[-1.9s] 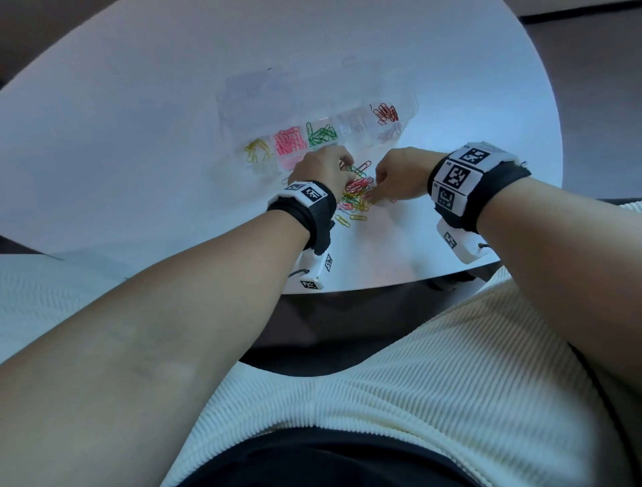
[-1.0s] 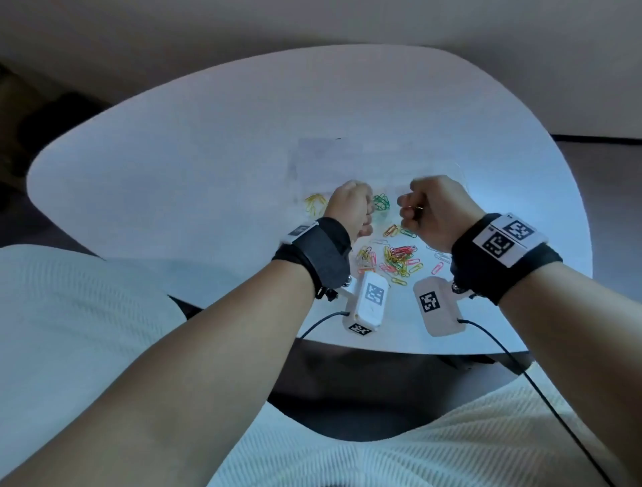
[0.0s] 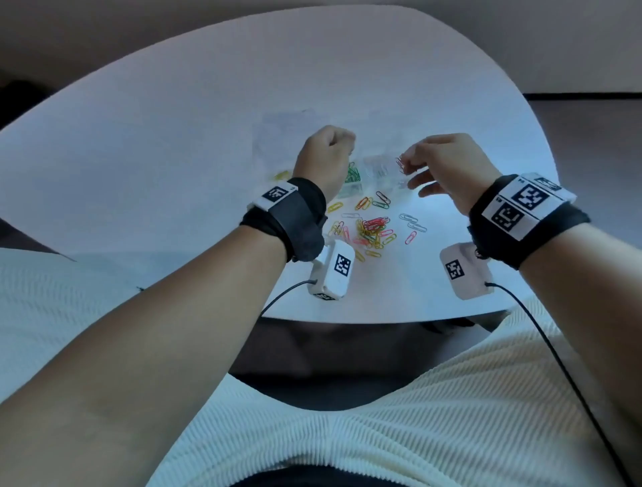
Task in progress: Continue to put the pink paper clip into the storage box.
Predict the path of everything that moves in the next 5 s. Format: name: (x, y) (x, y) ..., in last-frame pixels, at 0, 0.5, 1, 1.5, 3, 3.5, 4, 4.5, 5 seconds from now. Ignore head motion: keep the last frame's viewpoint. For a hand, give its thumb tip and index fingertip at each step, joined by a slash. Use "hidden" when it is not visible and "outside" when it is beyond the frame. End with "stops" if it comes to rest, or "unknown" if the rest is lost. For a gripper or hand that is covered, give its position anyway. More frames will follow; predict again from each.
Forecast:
green paper clips: (381, 200) (381, 200) (393, 210) (397, 216) hidden hidden hidden hidden hidden
left hand: (349, 141)/(356, 144) (378, 247)/(384, 237) (371, 228)/(382, 221) (373, 226)/(379, 213) (339, 217)/(339, 216) (312, 216)/(317, 216) (304, 232)/(318, 223) (340, 231)/(338, 229) (329, 227)/(328, 235)
right hand: (414, 158)/(402, 161) (408, 203)/(373, 198) (402, 209)/(386, 199) (399, 217)/(401, 213) (388, 218)/(393, 221) (381, 218)/(386, 218) (375, 218)/(379, 215) (374, 221)/(387, 215) (377, 222)/(380, 218)

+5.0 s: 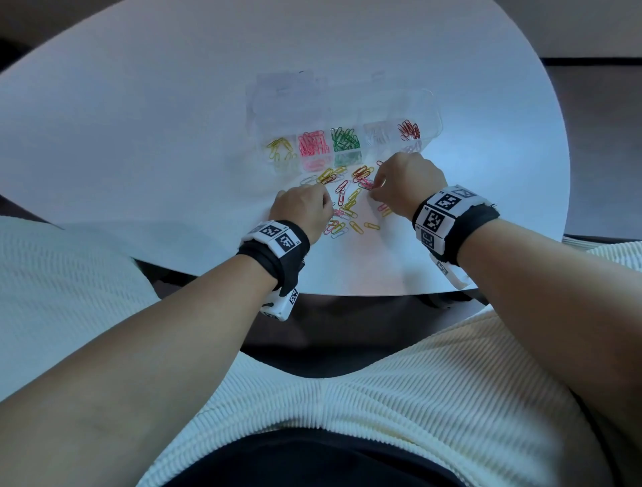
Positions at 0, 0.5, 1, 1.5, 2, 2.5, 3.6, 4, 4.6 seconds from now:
green paper clips: hidden hidden hidden (374, 178) (394, 157) (375, 125) hidden hidden hidden
left hand: (327, 197)/(325, 205) (331, 184)/(322, 198) (321, 189)/(332, 189) (323, 183)/(333, 188) (323, 159)/(346, 157) (333, 98)/(345, 114) (334, 149)/(354, 158) (307, 205)/(317, 205) (309, 208)/(315, 203)
right hand: (377, 191)/(379, 187) (376, 188)/(370, 184) (371, 190)/(380, 183) (380, 180)/(381, 196) (386, 146)/(404, 145) (362, 80)/(357, 105) (418, 89)/(389, 126) (425, 170)/(419, 174) (419, 188)/(408, 186)

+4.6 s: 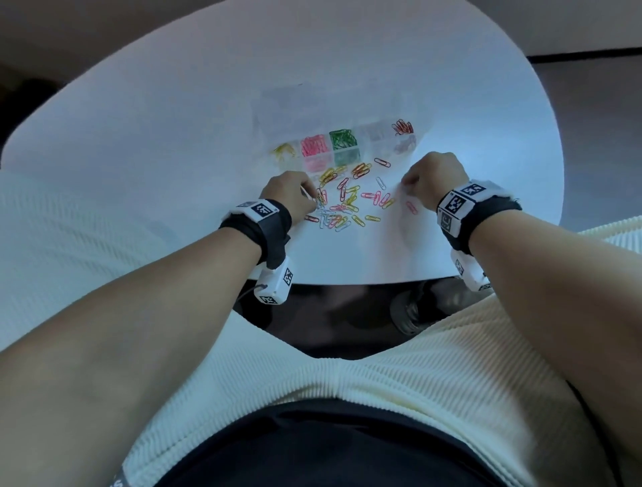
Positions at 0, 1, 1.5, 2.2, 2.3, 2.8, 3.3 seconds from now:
left hand: (312, 204)/(318, 199) (312, 218)/(320, 204) (292, 189)/(300, 200) (320, 222)/(314, 223) (321, 219)/(311, 218) (299, 195)/(294, 199) (319, 204)/(326, 198)
right hand: (415, 180)/(405, 179) (375, 197)/(367, 202) (335, 227)/(350, 221) (338, 224)/(350, 218) (338, 222)/(352, 219) (341, 223)/(352, 217) (343, 227)/(356, 227)

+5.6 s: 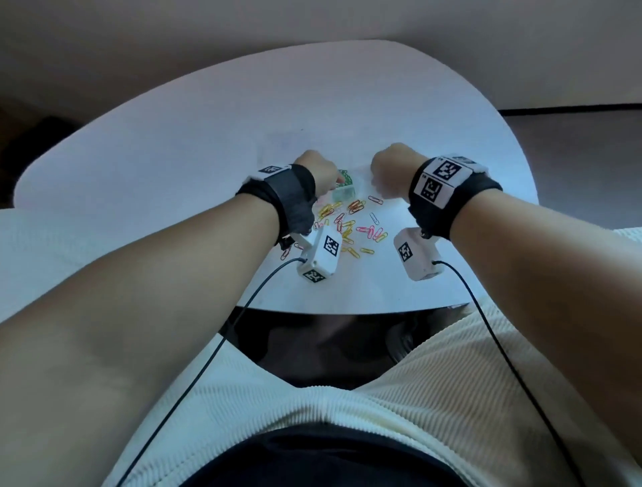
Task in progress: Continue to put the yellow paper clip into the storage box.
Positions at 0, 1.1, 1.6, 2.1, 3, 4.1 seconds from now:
left hand: (334, 177)/(337, 183) (349, 154)/(357, 149) (328, 248)/(333, 243) (344, 241)/(350, 239) (301, 242)/(310, 241) (322, 254)/(319, 254)
right hand: (382, 173)/(375, 177) (394, 161)/(388, 171) (384, 234)/(381, 232) (367, 239)/(374, 236) (372, 252)/(369, 254) (347, 265)/(364, 255)

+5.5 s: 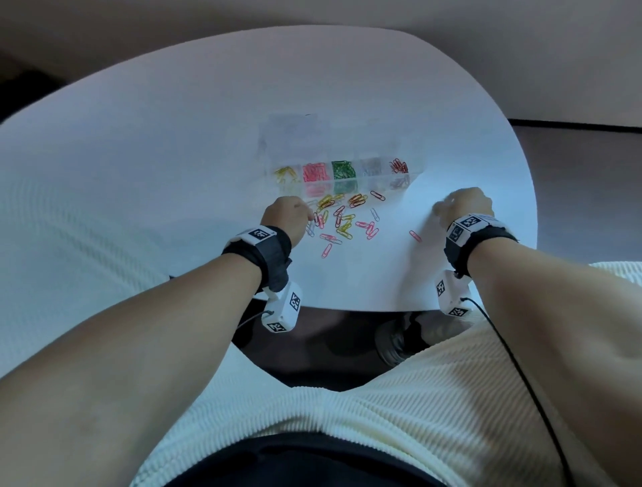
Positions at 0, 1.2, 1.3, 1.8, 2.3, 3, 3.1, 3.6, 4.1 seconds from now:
bunch of yellow paper clips: hidden (345, 229) (346, 228) (342, 205) (337, 174) (315, 164) (288, 175) stops
left hand: (296, 210)/(315, 218) (307, 218)/(299, 220) (306, 215)/(297, 215) (302, 203)/(295, 215) (276, 158)/(269, 159) (270, 142)/(275, 144) (277, 140)/(286, 141) (308, 160)/(317, 163) (343, 221)/(348, 215)
right hand: (447, 210)/(443, 212) (346, 234)/(352, 233) (344, 237)/(354, 234) (358, 217)/(361, 231) (331, 165)/(327, 167) (305, 109)/(300, 138) (320, 110)/(312, 135) (354, 210)/(348, 209) (352, 221)/(356, 223)

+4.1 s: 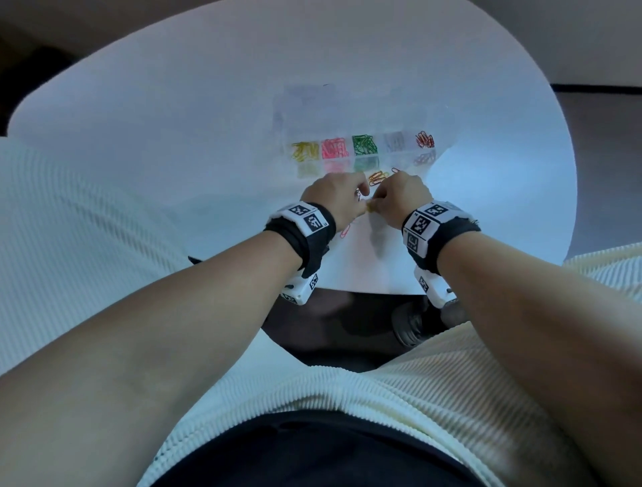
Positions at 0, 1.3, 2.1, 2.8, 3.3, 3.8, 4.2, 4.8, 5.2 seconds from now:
bunch of yellow paper clips: hidden (367, 196) (381, 190) (393, 184) (350, 200) (352, 203) (354, 205) (350, 174) (346, 148)
few yellow paper clips: hidden hidden hidden hidden hidden hidden hidden (338, 182) (298, 154)
left hand: (362, 201)/(367, 194) (345, 181)/(338, 179) (329, 194)/(338, 182) (333, 191)/(351, 168) (332, 183)/(332, 190) (330, 192)/(332, 197) (331, 170)/(324, 191) (330, 176)/(338, 186) (295, 122)/(311, 125)
right hand: (371, 201)/(376, 203) (372, 197)/(378, 204) (364, 195)/(372, 195) (395, 175)/(395, 187) (358, 192)/(345, 197) (351, 203)/(356, 204) (353, 206)/(353, 201) (377, 171)/(377, 186) (336, 134)/(331, 134)

